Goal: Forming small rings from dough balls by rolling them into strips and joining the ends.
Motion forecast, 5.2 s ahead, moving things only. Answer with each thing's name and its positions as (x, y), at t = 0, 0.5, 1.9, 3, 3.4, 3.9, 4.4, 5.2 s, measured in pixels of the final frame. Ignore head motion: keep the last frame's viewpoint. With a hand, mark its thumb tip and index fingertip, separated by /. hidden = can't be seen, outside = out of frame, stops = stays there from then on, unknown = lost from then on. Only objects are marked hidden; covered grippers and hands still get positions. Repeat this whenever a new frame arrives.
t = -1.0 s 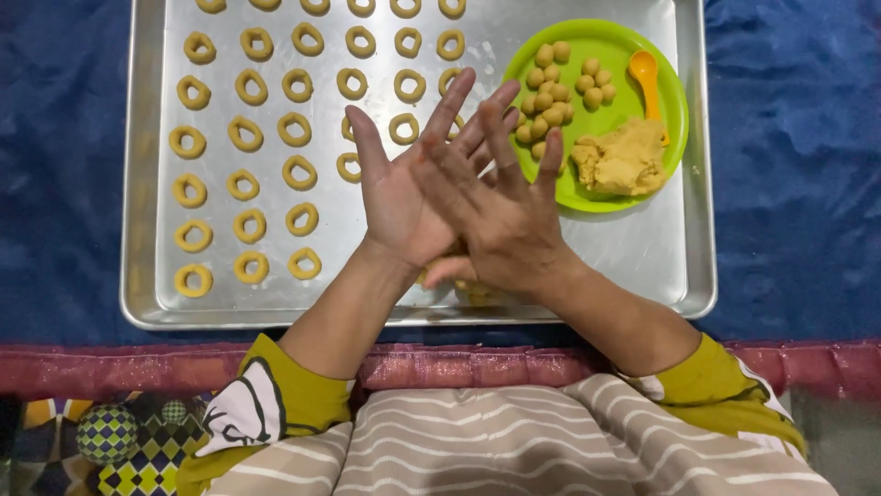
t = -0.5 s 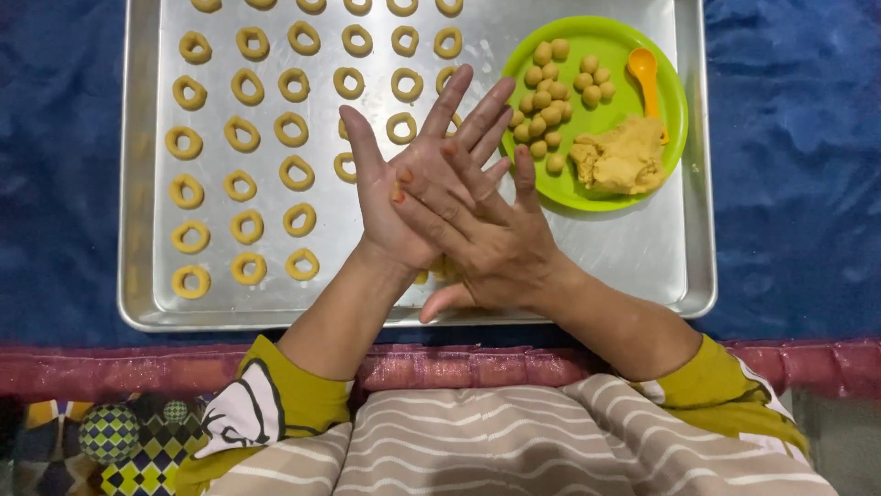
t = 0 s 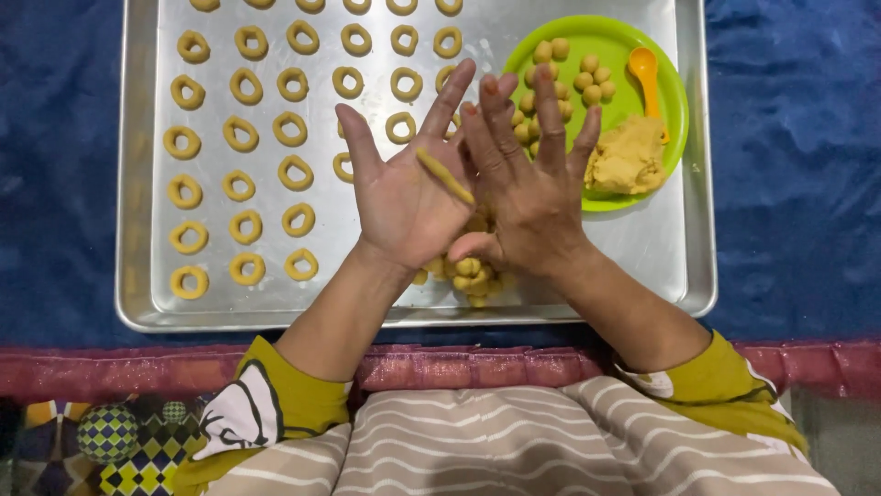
small piece of yellow dough: (445, 176) hidden (401, 198) (400, 186) (400, 181) (402, 179) (430, 167) (478, 148)
left hand: (335, 107)/(472, 67) (337, 112)/(469, 70) (338, 109)/(469, 61) (335, 107)/(468, 61) (337, 111)/(465, 64) (339, 108)/(467, 65) (441, 127)/(526, 118) (463, 119)/(465, 92)
right hand: (437, 249)/(464, 108) (421, 322)/(394, 198) (418, 320)/(392, 202) (420, 323)/(388, 212) (422, 296)/(389, 187) (419, 289)/(391, 178) (473, 173)/(478, 167) (485, 163)/(503, 128)

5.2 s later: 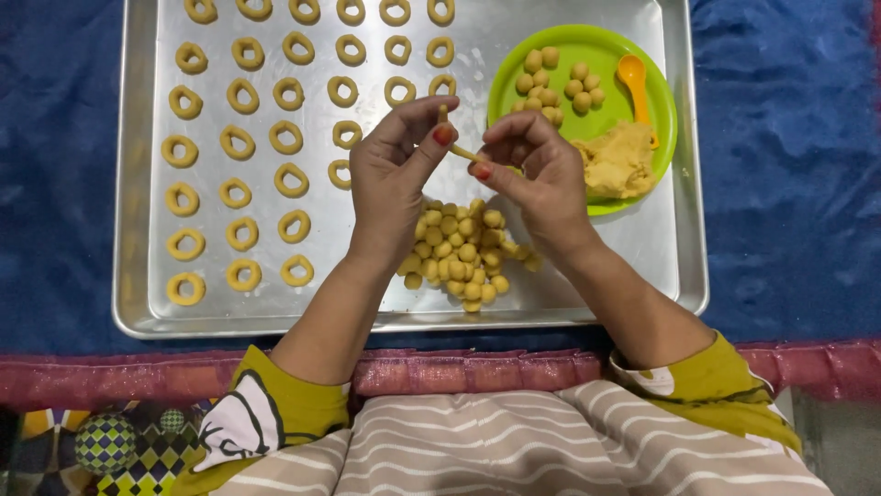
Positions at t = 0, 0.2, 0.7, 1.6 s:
left hand: (451, 124)/(453, 99) (462, 131)/(445, 112) (467, 149)/(466, 132) (469, 155)/(469, 136)
right hand: (475, 168)/(492, 133) (486, 157)/(500, 138) (480, 151)/(485, 113) (479, 154)/(485, 142)

